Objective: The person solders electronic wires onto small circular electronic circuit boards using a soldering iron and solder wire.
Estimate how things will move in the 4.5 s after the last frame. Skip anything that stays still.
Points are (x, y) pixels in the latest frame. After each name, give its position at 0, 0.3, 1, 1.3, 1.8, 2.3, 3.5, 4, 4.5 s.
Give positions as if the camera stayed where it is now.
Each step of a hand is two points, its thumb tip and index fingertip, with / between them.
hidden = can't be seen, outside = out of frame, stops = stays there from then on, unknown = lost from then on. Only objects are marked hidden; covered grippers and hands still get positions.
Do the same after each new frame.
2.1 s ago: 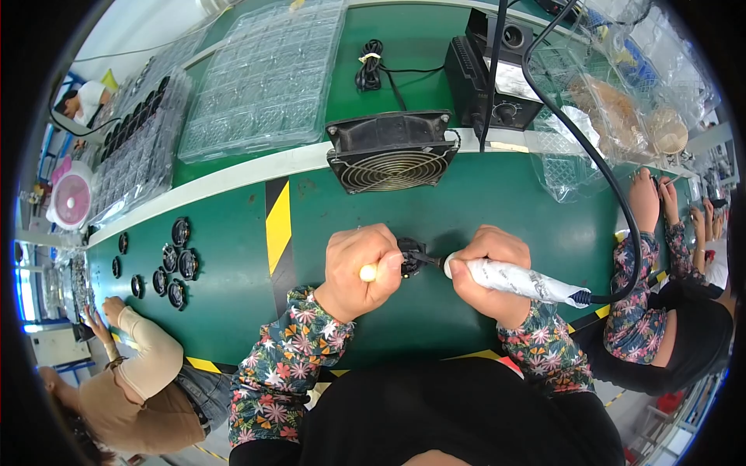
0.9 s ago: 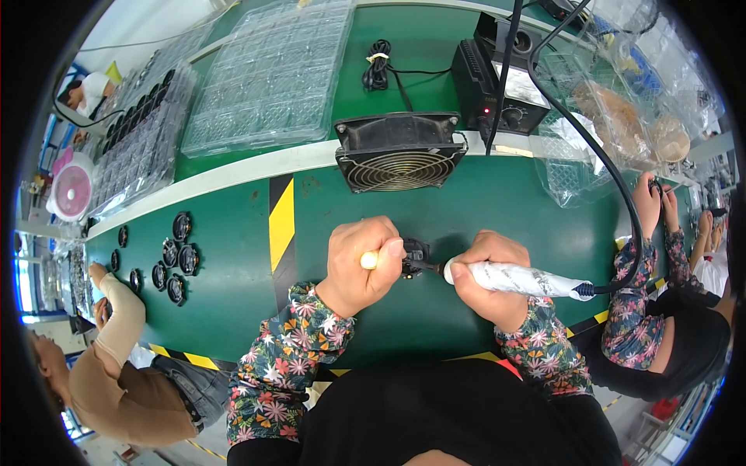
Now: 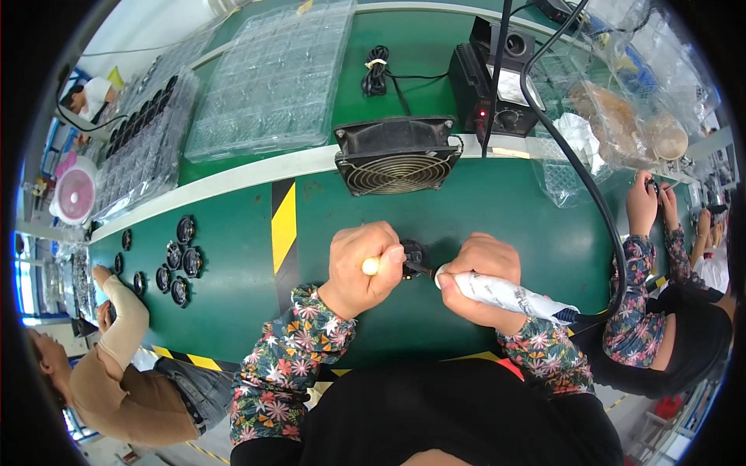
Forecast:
soldering iron with white wrapped handle: (495, 292) (518, 284) (559, 280) (549, 275) (540, 268) (530, 270) (500, 277) stops
yellow-handled pick tool: (371, 266) (349, 278) (399, 275) (259, 282) (238, 307) (325, 289) (365, 282) stops
round black circuit board housing: (411, 259) (411, 259) (502, 271) hidden hidden hidden (635, 227) stops
round black circuit board housing: (192, 262) (192, 262) (192, 262) (192, 262) (262, 237) (412, 258) stops
left hand: (411, 247)/(395, 258) (372, 251)/(373, 243) (489, 288)/(491, 263) (318, 228)/(314, 233) (283, 245)/(277, 237) (425, 284)/(421, 260) (407, 259)/(394, 267) stops
right hand: (446, 278)/(459, 278) (470, 266)/(482, 268) (529, 248)/(536, 246) (520, 247)/(527, 243) (510, 245)/(517, 242) (495, 252)/(504, 249) (456, 262)/(468, 262) unknown

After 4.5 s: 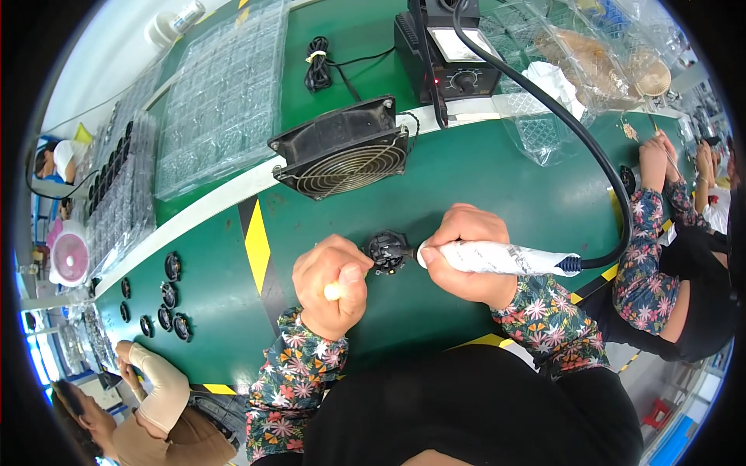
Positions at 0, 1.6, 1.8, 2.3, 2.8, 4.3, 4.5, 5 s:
soldering iron with white wrapped handle: (484, 257) (483, 273) (493, 262) (489, 261) (486, 264) (502, 252) (500, 260) (498, 264)
yellow-handled pick tool: (333, 291) (338, 286) (341, 276) (343, 274) (345, 273) (355, 268) stops
left hand: (370, 259)/(363, 267) (373, 255)/(365, 267) (377, 244)/(366, 261) unknown
right hand: (431, 250)/(444, 250) (425, 261)/(441, 263) (436, 252)/(449, 252) (436, 252)/(448, 253) (433, 253)/(447, 253) (446, 247)/(460, 251) (443, 249)/(458, 252) (439, 254)/(455, 255)

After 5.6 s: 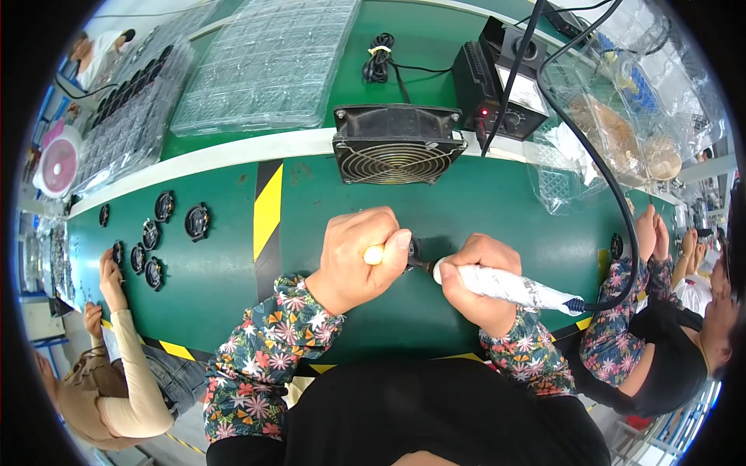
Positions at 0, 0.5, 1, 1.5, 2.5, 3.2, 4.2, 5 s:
soldering iron with white wrapped handle: (498, 284) (494, 277) (518, 270) (534, 274) (518, 275) (505, 276) (494, 277) (489, 297)
yellow-handled pick tool: (373, 254) (365, 280) (289, 276) (315, 273) (243, 277) (353, 265) (358, 290) (353, 276)
round black circuit board housing: (411, 252) (411, 252) (400, 247) (418, 243) (615, 211) stops
round black circuit board housing: (198, 221) (198, 221) (198, 221) (198, 221) (328, 228) (407, 255) stops
left hand: (410, 231)/(395, 249) (409, 259)/(391, 261) (389, 279)/(398, 252) (413, 270)/(422, 251) (329, 250)/(327, 234) (382, 240)/(391, 238) (403, 262)/(386, 272) (394, 247)/(383, 261)
right hand: (448, 266)/(458, 267) (442, 262)/(456, 270) (473, 247)/(484, 254) (492, 246)/(504, 250) (483, 252)/(495, 250) (461, 259)/(473, 262) (447, 258)/(462, 263) (441, 273)/(456, 276)

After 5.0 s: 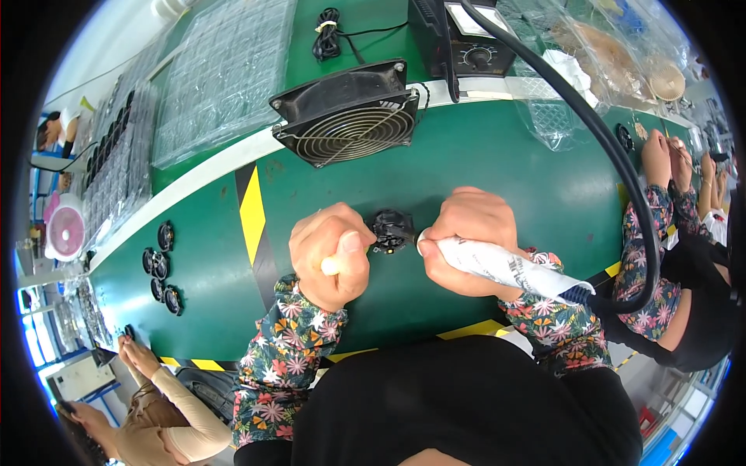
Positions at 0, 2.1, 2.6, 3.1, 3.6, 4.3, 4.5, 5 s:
soldering iron with white wrapped handle: (487, 261) (493, 261) (499, 250) (499, 258) (498, 255) (490, 262) (490, 262) (505, 245)
yellow-handled pick tool: (331, 266) (349, 249) (348, 246) (348, 246) (342, 237) (345, 241) (347, 242) (305, 279)
left hand: (365, 228)/(363, 243) (380, 215)/(375, 233) (381, 211)/(371, 232) (383, 209)/(368, 232) (368, 204)/(369, 225) (376, 206)/(370, 228) (375, 207)/(369, 229) (346, 232)/(344, 233)
right hand: (429, 243)/(445, 244) (440, 239)/(454, 244) (439, 238)/(458, 239) (440, 244)/(457, 246) (440, 240)/(462, 246) (434, 245)/(449, 249) (432, 248)/(449, 251) (447, 229)/(463, 235)

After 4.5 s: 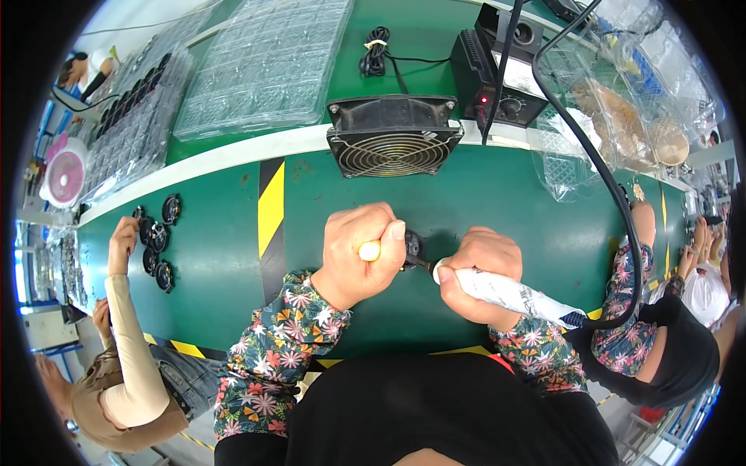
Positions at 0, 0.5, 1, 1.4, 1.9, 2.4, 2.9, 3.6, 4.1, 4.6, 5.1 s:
soldering iron with white wrapped handle: (495, 289) (511, 276) (519, 269) (532, 267) (541, 257) (534, 258) (545, 257) (509, 275) (504, 273) (497, 273) (498, 276)
yellow-handled pick tool: (369, 250) (329, 277) (300, 269) (312, 260) (262, 271) (167, 325) (269, 295) (373, 280) (355, 266) (360, 277) (356, 279)
round black circuit board housing: (409, 249) (409, 249) (403, 246) (413, 238) (596, 224) stops
round black circuit board housing: (157, 236) (157, 236) (157, 236) (157, 236) (157, 236) (173, 267) (323, 264) (404, 249) stops
left hand: (405, 223)/(392, 242) (378, 240)/(376, 241) (396, 274)/(409, 253) (406, 268)/(412, 255) (344, 232)/(341, 232) (193, 273)/(191, 250) (341, 273)/(337, 259) (396, 275)/(396, 252) (387, 271)/(382, 249) (405, 283)/(385, 263) (400, 275)/(383, 263)
right hand: (445, 270)/(461, 274) (462, 254)/(476, 262) (473, 245)/(487, 253) (487, 241)/(500, 244) (513, 229)/(521, 237) (501, 233)/(510, 236) (512, 229)/(518, 233) (457, 253)/(476, 259) (453, 255)/(466, 255) (446, 255)/(459, 258) (447, 256)/(459, 259)

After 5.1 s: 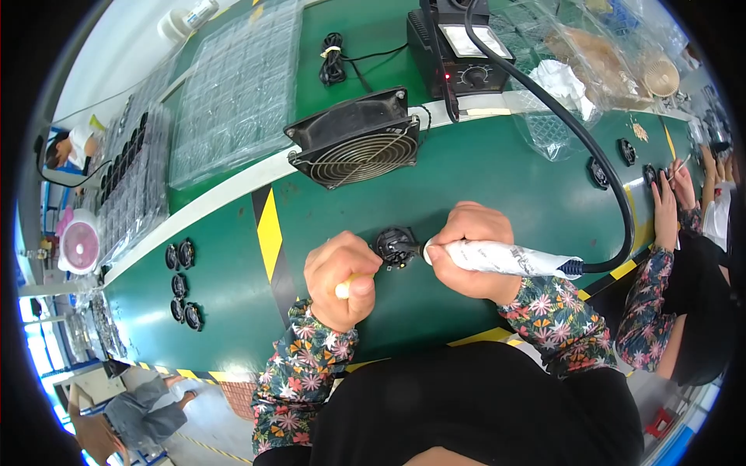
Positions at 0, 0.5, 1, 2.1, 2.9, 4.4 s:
soldering iron with white wrapped handle: (492, 257) (494, 260) (496, 237) (497, 240) (524, 243) (498, 244)
yellow-handled pick tool: (345, 289) (384, 266) (391, 253) (392, 258) (399, 261) (350, 277)
left hand: (381, 279)/(373, 267) (421, 254)/(393, 260) (424, 240)/(391, 248) (426, 246)/(395, 252) (433, 249)/(398, 257) (391, 253)/(374, 261)
right hand: (436, 247)/(448, 248) (439, 248)/(462, 247) (449, 226)/(469, 229) (451, 230)/(468, 234) (479, 225)/(493, 228) (444, 236)/(457, 239)

